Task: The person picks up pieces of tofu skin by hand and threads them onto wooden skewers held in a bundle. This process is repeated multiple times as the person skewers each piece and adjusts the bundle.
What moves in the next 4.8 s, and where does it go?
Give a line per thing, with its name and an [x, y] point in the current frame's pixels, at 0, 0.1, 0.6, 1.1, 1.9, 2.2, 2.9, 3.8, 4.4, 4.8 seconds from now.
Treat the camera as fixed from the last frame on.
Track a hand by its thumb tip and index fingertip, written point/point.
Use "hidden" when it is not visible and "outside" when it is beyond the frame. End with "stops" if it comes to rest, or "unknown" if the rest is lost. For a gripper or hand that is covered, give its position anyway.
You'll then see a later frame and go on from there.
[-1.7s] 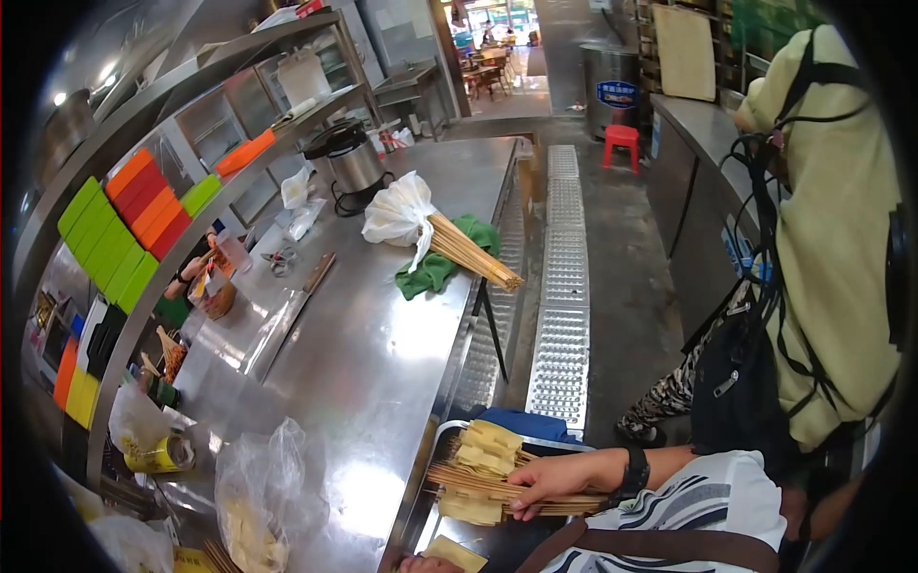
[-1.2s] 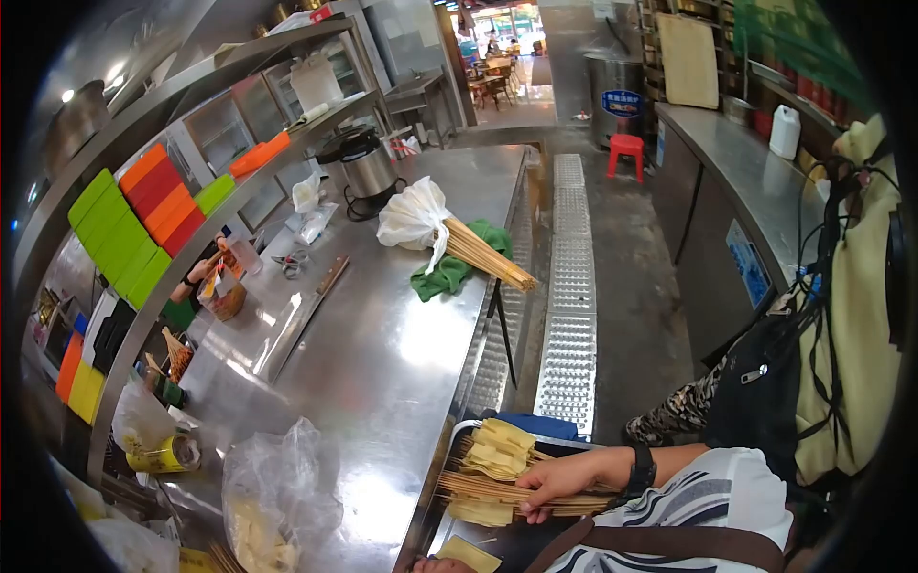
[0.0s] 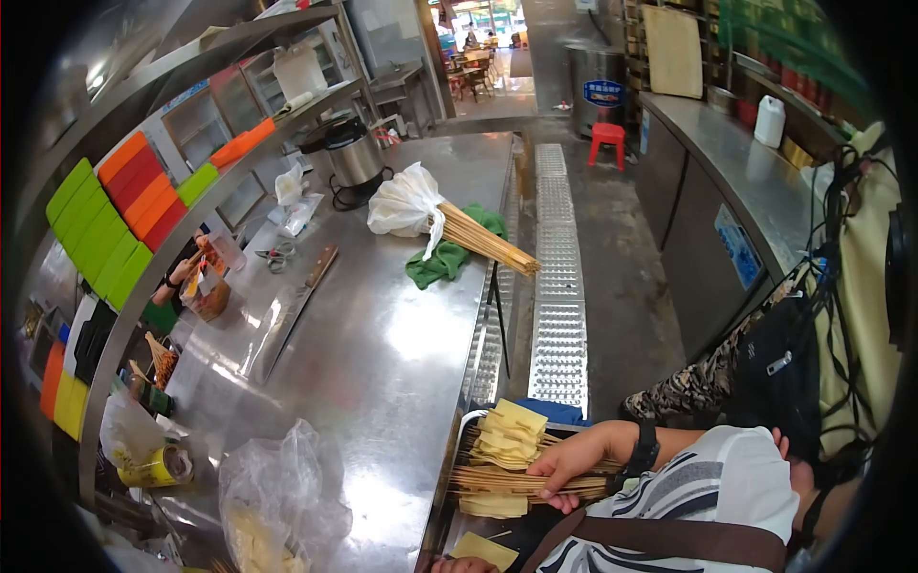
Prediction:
bundle of wooden skewers: [528, 484] [528, 483] [529, 483] [530, 498] [522, 509] [521, 508] [520, 506] [518, 505] [498, 530] [513, 519]
square piece of yellow tofu skin: hidden hidden hidden hidden hidden hidden hidden outside [465, 569] [488, 560]
right hand: [542, 496]/[543, 500] [542, 494]/[543, 498] [544, 495]/[542, 499] [543, 510]/[543, 515] [536, 520]/[536, 526] [533, 520]/[539, 525] [536, 518]/[539, 522] [538, 513]/[535, 513] [537, 534]/[545, 533] unknown

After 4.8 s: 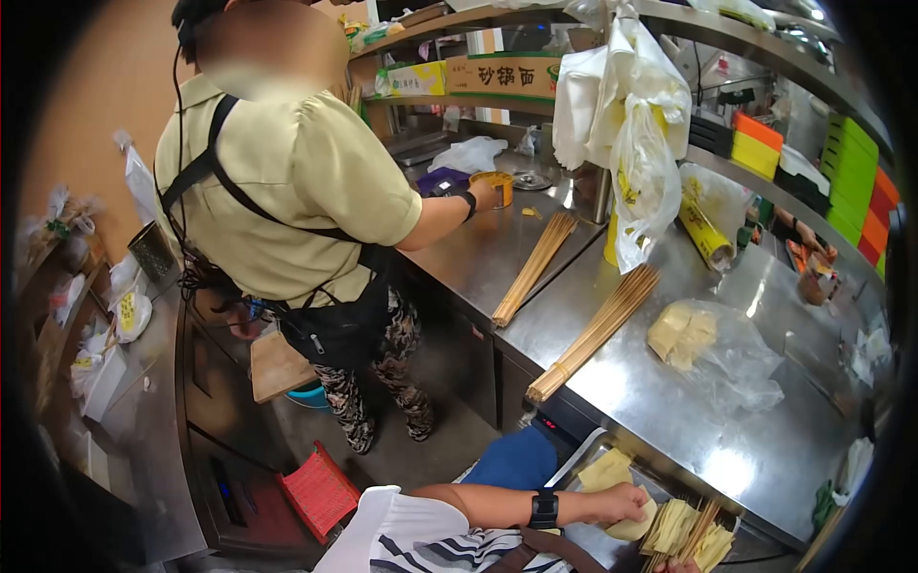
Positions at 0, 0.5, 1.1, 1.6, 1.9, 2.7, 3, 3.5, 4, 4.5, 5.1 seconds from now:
bundle of wooden skewers: [688, 546] [684, 559] [678, 562] [673, 567] [678, 566] stops
square piece of yellow tofu skin: [633, 516] [662, 508] [653, 534] [650, 535] [650, 523] [693, 498] [695, 497] [695, 517] [689, 518] [685, 525] [694, 510]
left hand: [646, 514]/[643, 513] [669, 505]/[674, 501] [652, 534]/[657, 531] [654, 534]/[657, 535] [656, 520]/[659, 518] [695, 492]/[700, 492] [695, 492]/[701, 490] [692, 521]/[697, 518] [687, 513]/[697, 499] [687, 518]/[693, 506] [695, 505]/[699, 489]

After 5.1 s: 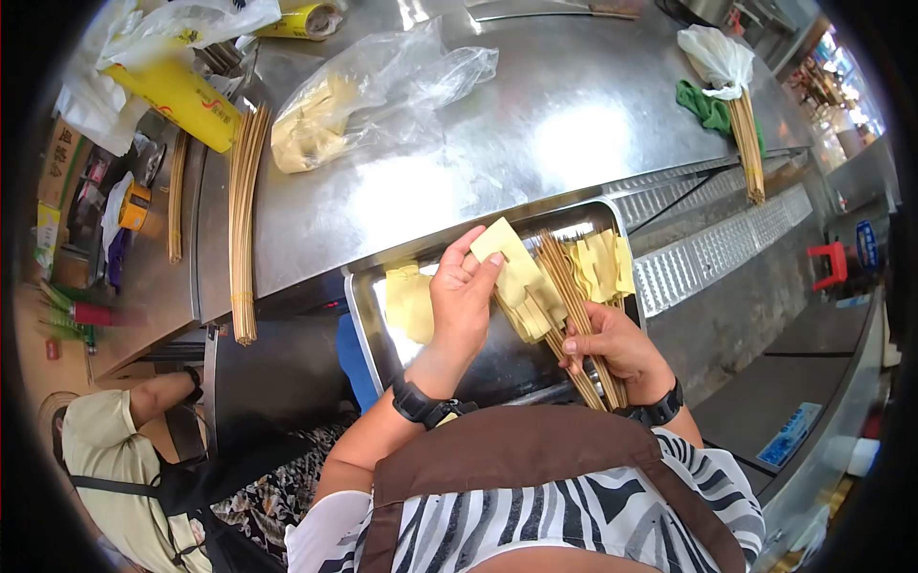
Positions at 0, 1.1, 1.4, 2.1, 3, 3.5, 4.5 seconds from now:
square piece of yellow tofu skin: [506, 258] [531, 298] [531, 298] [530, 292] [530, 292] [530, 292] hidden
square piece of yellow tofu skin: [412, 302] [412, 302] [412, 302] [412, 302] [431, 302] [441, 309] [503, 244]
left hand: [496, 255]/[487, 231] [538, 313]/[539, 288] [535, 300]/[539, 286] [461, 334]/[470, 314] [451, 324]/[456, 320] [452, 288]/[453, 284] [494, 231]/[495, 223]
right hand: [566, 346]/[574, 329] [567, 343]/[576, 330] [569, 333]/[570, 327] [583, 316]/[569, 313] [574, 328]/[573, 322] [574, 328]/[575, 325] [571, 343]/[580, 331]

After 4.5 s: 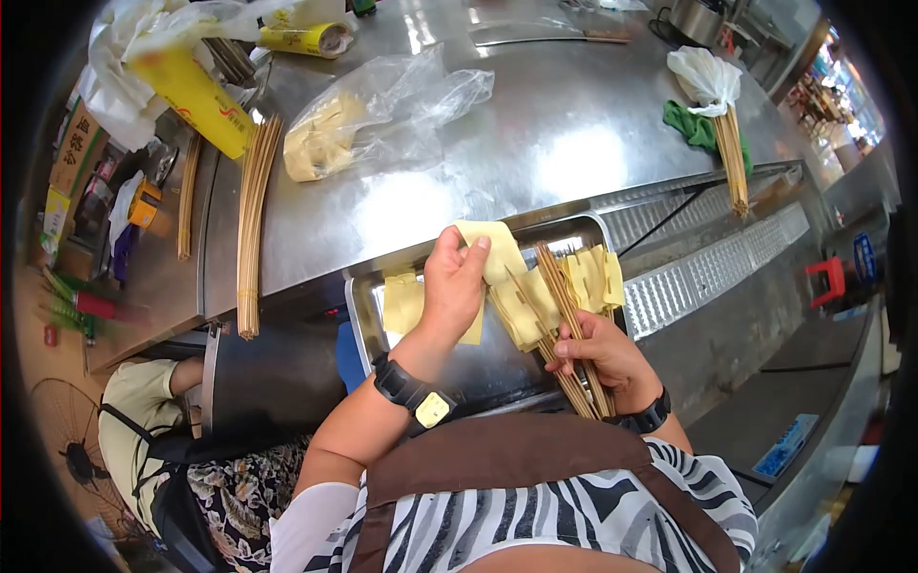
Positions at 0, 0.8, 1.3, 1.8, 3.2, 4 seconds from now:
square piece of yellow tofu skin: [492, 249] [510, 273] [511, 267] [521, 280] [534, 298] [527, 300]
left hand: [485, 238]/[486, 232] [503, 269]/[500, 246] [506, 273]/[503, 251] [506, 276]/[504, 264] [530, 296]/[524, 284] [458, 322]/[461, 316]

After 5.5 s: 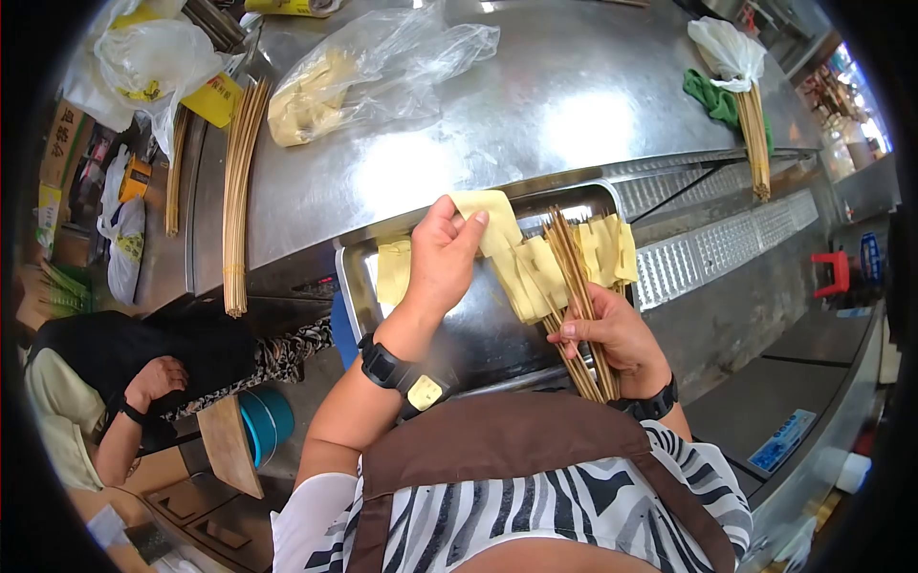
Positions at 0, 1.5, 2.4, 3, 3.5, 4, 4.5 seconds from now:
square piece of yellow tofu skin: [489, 221] [522, 265] [533, 252] [553, 276] [543, 271] [535, 273] [537, 277]
left hand: [484, 214]/[485, 197] [515, 259]/[510, 234] [521, 271]/[501, 234] [543, 295]/[541, 266] [543, 275]/[540, 264] [534, 274]/[522, 263] [433, 295]/[425, 279]
right hand: [564, 325]/[566, 308] [563, 324]/[566, 308] [565, 322]/[564, 305] [565, 323]/[562, 303] [576, 307]/[568, 307] [578, 304]/[570, 306] [571, 313]/[573, 310]

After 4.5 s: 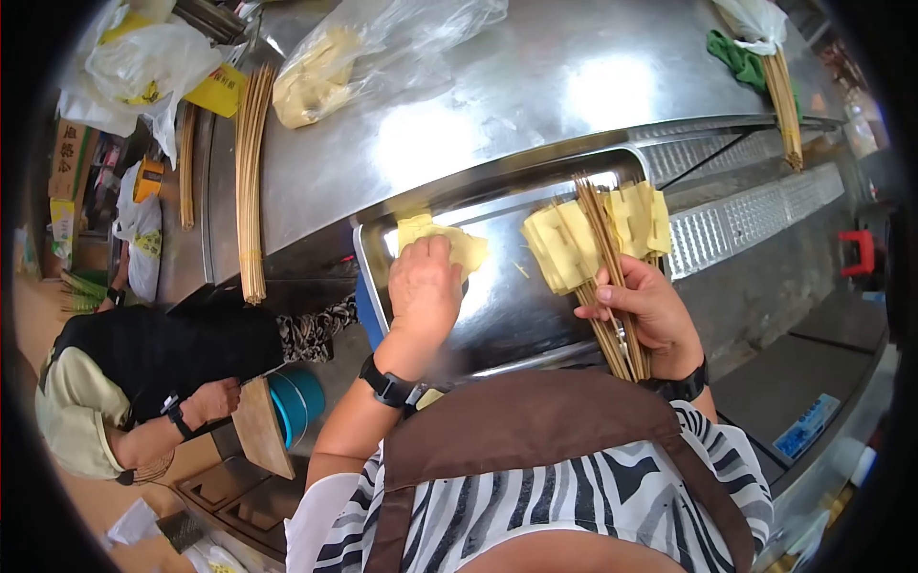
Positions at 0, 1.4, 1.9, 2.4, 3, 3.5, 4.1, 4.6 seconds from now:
square piece of yellow tofu skin: [453, 256] [535, 190] [540, 208] [551, 222] [555, 228] [568, 249] [574, 246] [565, 246]
left hand: [456, 270]/[446, 253] [530, 203]/[529, 186] [534, 214]/[512, 172] [544, 230]/[533, 196] [546, 231]/[539, 212] [572, 262]/[573, 234] [575, 241]/[570, 235] [439, 277]/[444, 257]

